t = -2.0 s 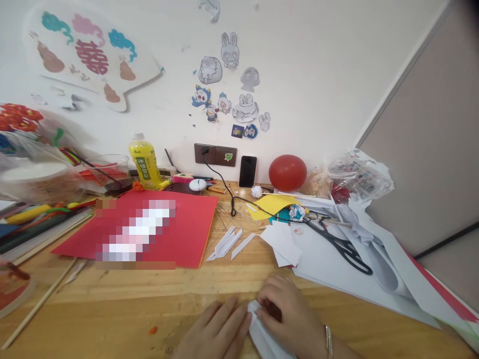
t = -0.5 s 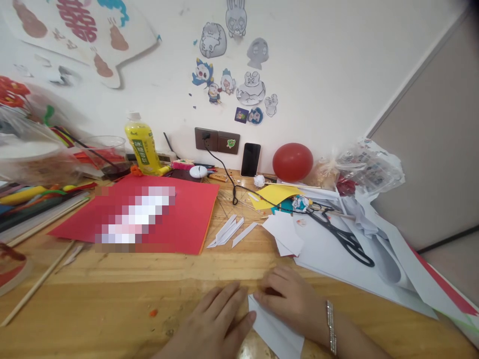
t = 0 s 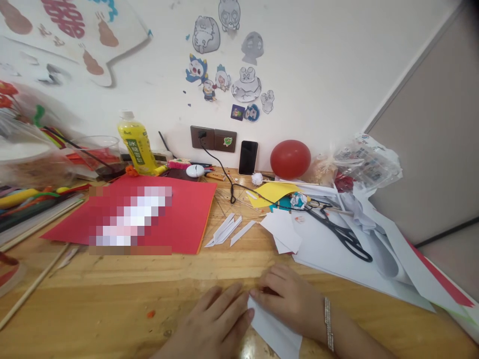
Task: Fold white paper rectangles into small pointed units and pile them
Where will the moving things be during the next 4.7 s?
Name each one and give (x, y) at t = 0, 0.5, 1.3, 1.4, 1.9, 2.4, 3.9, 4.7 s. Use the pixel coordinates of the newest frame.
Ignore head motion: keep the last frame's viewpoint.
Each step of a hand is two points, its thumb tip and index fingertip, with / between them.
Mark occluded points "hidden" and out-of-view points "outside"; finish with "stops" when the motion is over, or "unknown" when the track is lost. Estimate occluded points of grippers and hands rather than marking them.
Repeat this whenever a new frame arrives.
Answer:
white paper folded into a pointed unit: (274, 330) (273, 331) (275, 327) (276, 327) (266, 316) (254, 293) (251, 291) (252, 289)
left hand: (230, 347)/(252, 316) (233, 346)/(251, 317) (233, 340)/(255, 306) (235, 334)/(255, 306) (234, 320)/(249, 293) (247, 332)/(253, 320) (250, 350)/(260, 325) (246, 341)/(256, 324)
right hand: (255, 293)/(258, 299) (260, 297)/(251, 301) (268, 291)/(257, 297) (271, 287)/(263, 292) (271, 292)/(255, 288) (272, 298)/(265, 310) (264, 304)/(269, 300) (266, 288)/(254, 289)

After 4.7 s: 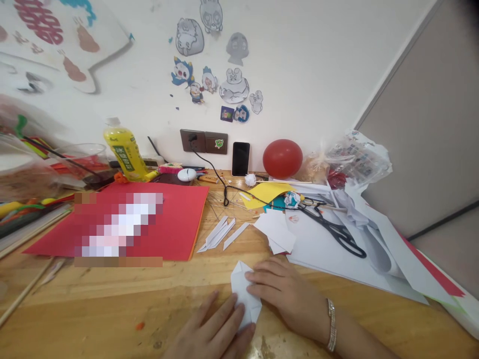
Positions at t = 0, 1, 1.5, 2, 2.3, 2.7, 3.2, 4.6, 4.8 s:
white paper folded into a pointed unit: (245, 293) (249, 318) (255, 320) (257, 331) (258, 331) (256, 336) (258, 336) (259, 319) (247, 302)
left hand: (239, 348)/(250, 330) (228, 330)/(239, 304) unknown
right hand: (259, 291)/(247, 293) (262, 313)/(246, 300) (257, 300)/(251, 298) (250, 303)/(245, 313) (249, 312)/(247, 318) (250, 317)/(246, 321) (251, 306)/(241, 312) (269, 300)/(253, 296) (267, 303)/(262, 305)

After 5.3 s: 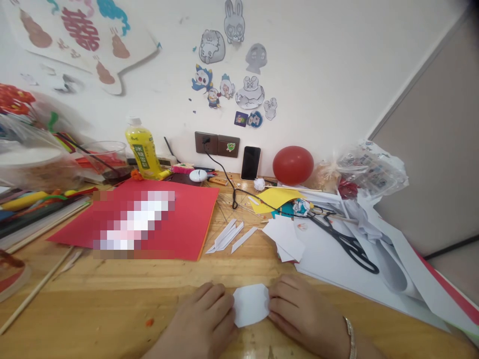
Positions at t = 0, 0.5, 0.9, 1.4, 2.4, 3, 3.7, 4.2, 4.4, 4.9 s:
white paper folded into a pointed unit: (251, 304) (252, 300) (251, 299) (250, 299) (250, 299) (242, 309) (241, 312) (248, 305) (246, 305) (247, 301)
left hand: (236, 312)/(232, 328) (238, 309)/(235, 323) (232, 300)/(235, 317) (230, 302)/(232, 310) (229, 332)/(239, 313) (226, 313)/(232, 284) (223, 293)/(230, 299) (231, 311)/(238, 316) (234, 315)/(237, 321) (233, 305)/(232, 321)
right hand: (268, 307)/(270, 318) (273, 300)/(273, 313) (272, 297)/(271, 309) (267, 300)/(273, 309) (271, 299)/(274, 301) (264, 352)/(248, 330) (259, 315)/(254, 318) (262, 303)/(261, 308) (263, 306)/(259, 310) (269, 303)/(265, 315)

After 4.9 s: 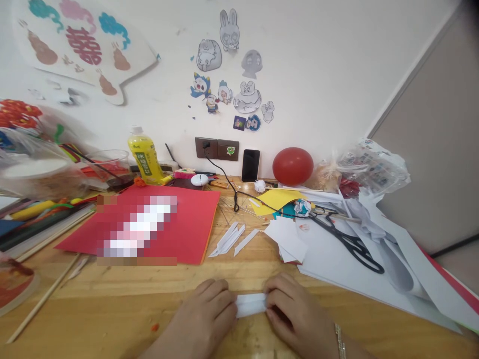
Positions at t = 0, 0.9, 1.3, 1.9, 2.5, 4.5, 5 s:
white paper folded into a pointed unit: (251, 304) (249, 304) (247, 303) (249, 303) (256, 314) (243, 308) (243, 311)
left hand: (237, 309)/(236, 324) (229, 301)/(231, 313) (228, 301)/(227, 315) (228, 298)/(222, 318) (240, 311)/(249, 323) unknown
right hand: (272, 305)/(269, 318) (270, 301)/(272, 310) (261, 301)/(256, 307) (273, 306)/(263, 318) (262, 322)/(262, 329) (276, 312)/(261, 305) (274, 308)/(260, 307)

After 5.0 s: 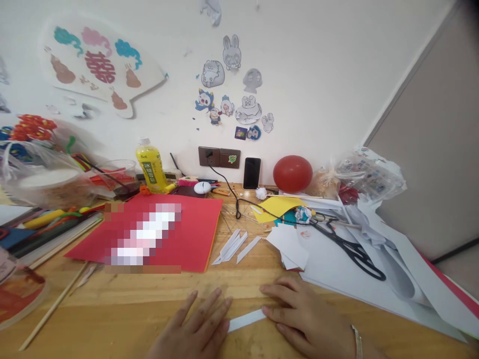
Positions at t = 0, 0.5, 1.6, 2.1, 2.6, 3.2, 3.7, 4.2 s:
white paper rectangle: hidden hidden (278, 255) (251, 308) stops
right hand: (277, 316)/(263, 315) (280, 296)/(268, 290) (302, 269)/(288, 268) (271, 311)/(263, 317) (271, 307)/(261, 309) (272, 303)/(269, 309) stops

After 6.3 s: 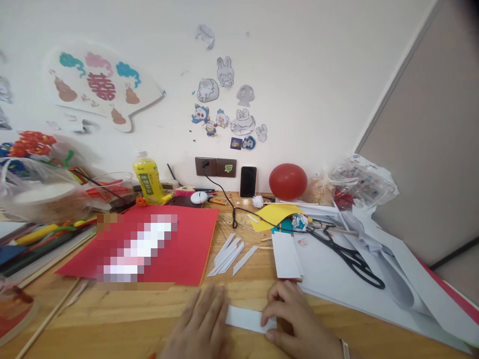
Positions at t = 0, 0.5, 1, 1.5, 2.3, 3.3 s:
white paper rectangle: (249, 319) (251, 322) (245, 332) (246, 329) (248, 320) (249, 322)
left hand: (227, 331)/(228, 306) (231, 331)/(235, 332) (228, 332)/(244, 318) (239, 353)/(242, 355) outside outside
right hand: (268, 336)/(263, 329) (266, 337)/(261, 326) outside (264, 351)/(256, 358) (261, 351)/(265, 344) (261, 348)/(266, 346)

